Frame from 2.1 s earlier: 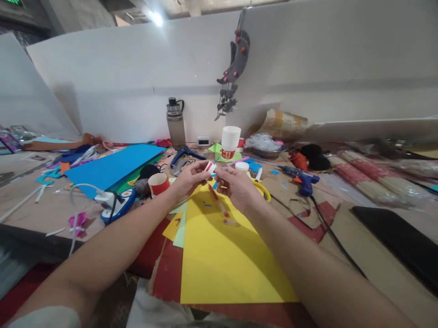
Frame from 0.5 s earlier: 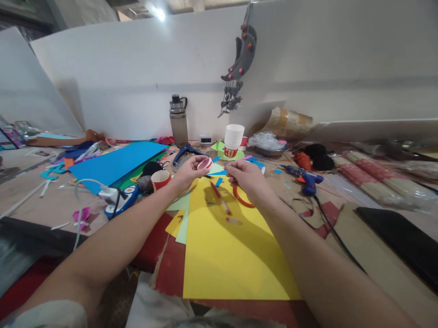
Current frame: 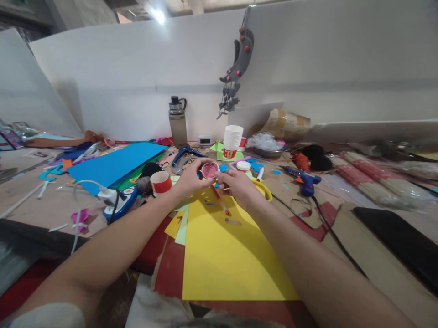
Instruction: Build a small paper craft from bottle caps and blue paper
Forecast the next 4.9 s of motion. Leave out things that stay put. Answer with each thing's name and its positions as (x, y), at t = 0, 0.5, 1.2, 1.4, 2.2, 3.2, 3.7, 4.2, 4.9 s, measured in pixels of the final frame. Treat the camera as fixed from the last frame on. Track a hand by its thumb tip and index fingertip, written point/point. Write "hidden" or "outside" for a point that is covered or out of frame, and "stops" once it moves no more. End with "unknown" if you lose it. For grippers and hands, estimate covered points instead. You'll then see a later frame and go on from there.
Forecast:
red and white bottle cap assembly: (209, 170) (212, 172) (213, 173) (212, 173) (208, 167) (203, 161) (198, 158) (196, 155) (193, 158)
scissors with red and yellow handles: (255, 186) (255, 186) (255, 186) (255, 186) (255, 186) (241, 185) (235, 173) (236, 170) (226, 182)
left hand: (216, 179)/(214, 162) (210, 164)/(212, 165) (217, 173)/(219, 168) (215, 170)/(218, 167) (208, 165)/(213, 161) (206, 166)/(205, 157) (200, 160)/(197, 154) (197, 158)/(196, 150) (190, 153)/(194, 156)
right hand: (213, 173)/(219, 179) (214, 175)/(221, 180) (215, 170)/(219, 178) (214, 170)/(218, 176) (224, 165)/(226, 171) (246, 187)/(250, 179) (238, 182)/(230, 164) (224, 177)/(226, 165) (219, 186)/(220, 190)

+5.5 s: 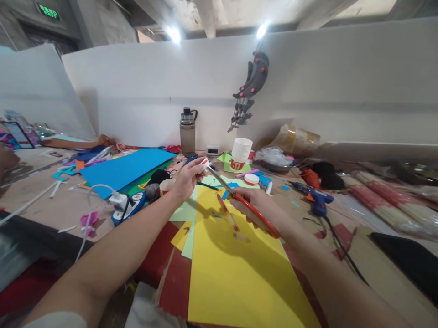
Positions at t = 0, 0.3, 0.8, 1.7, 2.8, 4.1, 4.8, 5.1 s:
left hand: (205, 165)/(207, 159) (206, 164)/(206, 158) (209, 169)/(204, 155) (205, 168)/(205, 154) stops

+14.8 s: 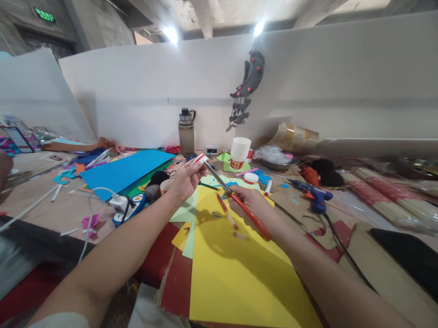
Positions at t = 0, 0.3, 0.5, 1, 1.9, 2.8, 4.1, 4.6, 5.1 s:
scissors with red and yellow handles: (231, 195) (230, 195) (230, 196) (239, 186) (239, 186) (237, 189) (231, 191) stops
left hand: (202, 163)/(204, 159) (201, 162)/(204, 158) (201, 162)/(204, 159) (196, 156)/(203, 159) (199, 158)/(204, 161) (199, 160)/(203, 158) (207, 168)/(196, 155) (209, 171)/(195, 156) (211, 173)/(196, 158)
right hand: (231, 202)/(229, 204) (227, 202)/(228, 205) (224, 206)/(223, 202) (241, 191)/(234, 178) (245, 191)/(236, 177) (237, 193)/(232, 184) (231, 197)/(227, 188) stops

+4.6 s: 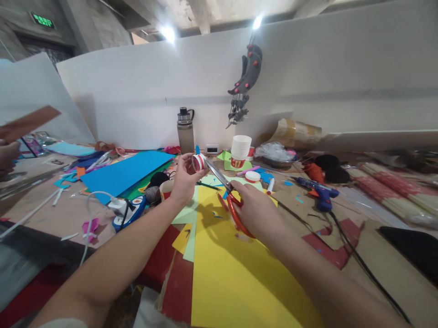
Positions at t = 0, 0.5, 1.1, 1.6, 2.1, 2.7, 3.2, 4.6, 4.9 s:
red and white bottle cap assembly: (199, 162) (199, 165) (200, 165) (200, 166) (201, 162) (209, 166) (207, 165) (220, 179) (224, 183)
scissors with red and yellow handles: (231, 191) (231, 192) (231, 191) (232, 192) (232, 187) (241, 183) (241, 187) (257, 177) (256, 177)
left hand: (209, 171)/(194, 156) (211, 173)/(195, 158) (212, 173)/(195, 161) (211, 173)/(195, 161) (208, 169)/(198, 157) (207, 168)/(213, 162) (207, 170)/(209, 158) (225, 189)/(227, 169) (228, 193)/(235, 176)
right hand: (233, 198)/(229, 188) (234, 198)/(229, 185) (233, 198)/(230, 186) (238, 199)/(231, 189) (232, 193)/(227, 182) (232, 190)/(230, 175) (231, 191)/(228, 183) (238, 180)/(246, 171) (231, 185)/(245, 173)

